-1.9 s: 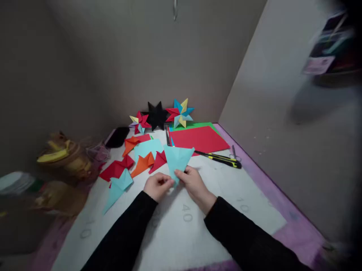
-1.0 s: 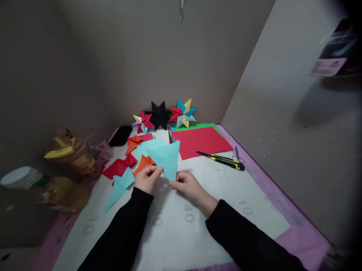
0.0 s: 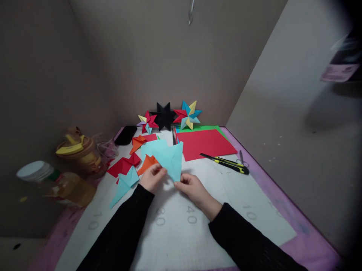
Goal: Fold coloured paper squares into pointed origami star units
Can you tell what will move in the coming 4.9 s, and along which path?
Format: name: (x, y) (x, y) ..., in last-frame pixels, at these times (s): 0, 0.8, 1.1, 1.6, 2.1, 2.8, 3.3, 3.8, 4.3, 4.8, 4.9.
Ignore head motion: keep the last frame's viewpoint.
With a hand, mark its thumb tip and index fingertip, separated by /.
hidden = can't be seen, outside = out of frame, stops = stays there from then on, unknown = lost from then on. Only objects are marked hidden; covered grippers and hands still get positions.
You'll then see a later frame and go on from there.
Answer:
light blue folded paper unit: (172, 159) (166, 164) (168, 162) (169, 162) (166, 161) (174, 167) (166, 163) (173, 157) (172, 165) (175, 168) (177, 170)
left hand: (166, 168)/(166, 165) (150, 158)/(149, 169) (138, 154)/(144, 155) (177, 175)/(175, 177) (173, 172)/(171, 175) (179, 180)/(176, 184) (155, 160)/(154, 173) (158, 160)/(158, 157) (175, 175)/(175, 172) (173, 175)/(172, 173) (173, 175)/(173, 175)
right hand: (175, 183)/(182, 186) (173, 186)/(182, 189) (175, 184)/(183, 187) (174, 183)/(180, 188) (179, 175)/(179, 177) (200, 160)/(200, 163) (174, 185)/(181, 189) (178, 179)/(184, 184) (184, 178)/(180, 172) (181, 181)/(179, 179) (181, 180)/(180, 178)

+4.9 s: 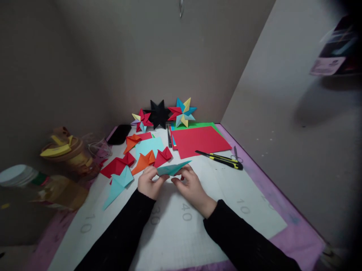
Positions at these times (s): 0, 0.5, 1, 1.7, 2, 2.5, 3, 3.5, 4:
light blue folded paper unit: (171, 169) (170, 171) (162, 169) (163, 169) (156, 160) (152, 159) (148, 162) (150, 161) (141, 157)
left hand: (167, 174)/(166, 174) (171, 178)/(170, 176) (165, 172)/(164, 173) (170, 176)/(170, 173) (169, 174)/(168, 173) (167, 171)/(166, 172) (169, 173)/(167, 172) (169, 172)/(166, 176) (163, 166)/(162, 171)
right hand: (175, 178)/(173, 177) (176, 177)/(176, 177) (176, 181)/(180, 168) (175, 182)/(169, 177) (173, 178)/(175, 177) (173, 178)/(174, 176) (174, 177)/(173, 177) (174, 176)/(174, 176) (173, 178)/(174, 181)

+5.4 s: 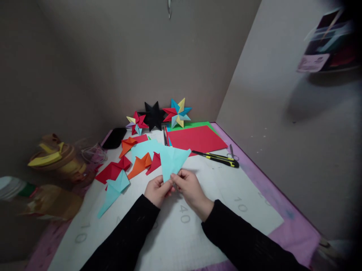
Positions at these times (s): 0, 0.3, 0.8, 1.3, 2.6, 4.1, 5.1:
left hand: (174, 180)/(172, 184) (174, 180)/(172, 185) (178, 184)/(178, 187) (173, 180)/(172, 185) (171, 179)/(167, 186) (165, 178)/(164, 172) (171, 185)/(171, 175)
right hand: (172, 175)/(177, 182) (175, 170)/(178, 176) (175, 170)/(179, 175) (173, 172)/(171, 173) (171, 173)/(176, 181) (171, 177)/(170, 178) (176, 171)/(178, 179)

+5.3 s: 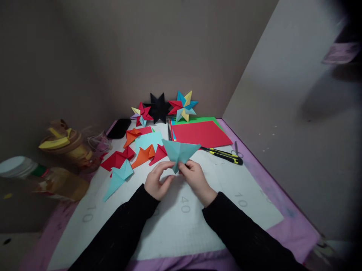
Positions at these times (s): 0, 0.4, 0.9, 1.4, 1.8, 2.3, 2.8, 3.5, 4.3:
light blue folded paper unit: (180, 152) (184, 150) (180, 153) (178, 153) (174, 156) (173, 157) (179, 155) (190, 148) (184, 143)
left hand: (172, 176)/(175, 165) (173, 173)/(174, 168) (170, 169)/(170, 167) (173, 170)/(171, 170) (171, 167)/(167, 174) (168, 166)/(165, 172) (174, 171)/(172, 176) (178, 175)/(176, 177) (178, 178)/(177, 183)
right hand: (179, 162)/(180, 171) (179, 163)/(178, 169) (176, 166)/(174, 170) (175, 168)/(176, 172) (172, 171)/(172, 174) (172, 172)/(173, 176) (175, 165)/(179, 169) (185, 158)/(189, 163) (178, 163)/(181, 168)

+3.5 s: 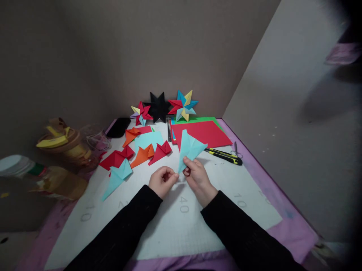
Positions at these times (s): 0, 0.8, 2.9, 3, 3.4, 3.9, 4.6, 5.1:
light blue folded paper unit: (190, 148) (184, 143) (153, 156) (154, 159) (159, 153) (161, 163) (163, 163) (174, 161)
left hand: (178, 175)/(175, 177) (178, 178)/(177, 183) (167, 165)/(166, 167) unknown
right hand: (184, 157)/(189, 163) (178, 163)/(181, 168) (166, 177)/(173, 183) (165, 179)/(173, 184) (170, 175)/(176, 180) (183, 160)/(183, 164) (177, 168)/(171, 159) (181, 165)/(178, 163)

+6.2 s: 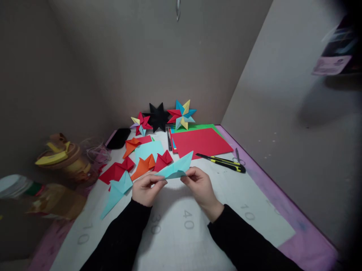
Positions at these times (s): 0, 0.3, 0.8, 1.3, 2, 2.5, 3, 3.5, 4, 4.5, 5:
light blue folded paper unit: (176, 169) (177, 169) (174, 174) (168, 176) (172, 176) (184, 167) stops
left hand: (165, 180)/(164, 179) (168, 177)/(162, 182) (173, 183)/(167, 171) (169, 178)/(166, 176) (171, 179)/(169, 177) (173, 185)/(171, 180) (169, 181)/(166, 182) (166, 175)/(156, 173) (172, 183)/(164, 173) (171, 180)/(165, 172) (170, 182)/(168, 178)
right hand: (182, 176)/(184, 177) (183, 173)/(187, 177) (178, 179)/(184, 169) (178, 177)/(178, 178) (176, 179)/(180, 183) (188, 167)/(188, 169) stops

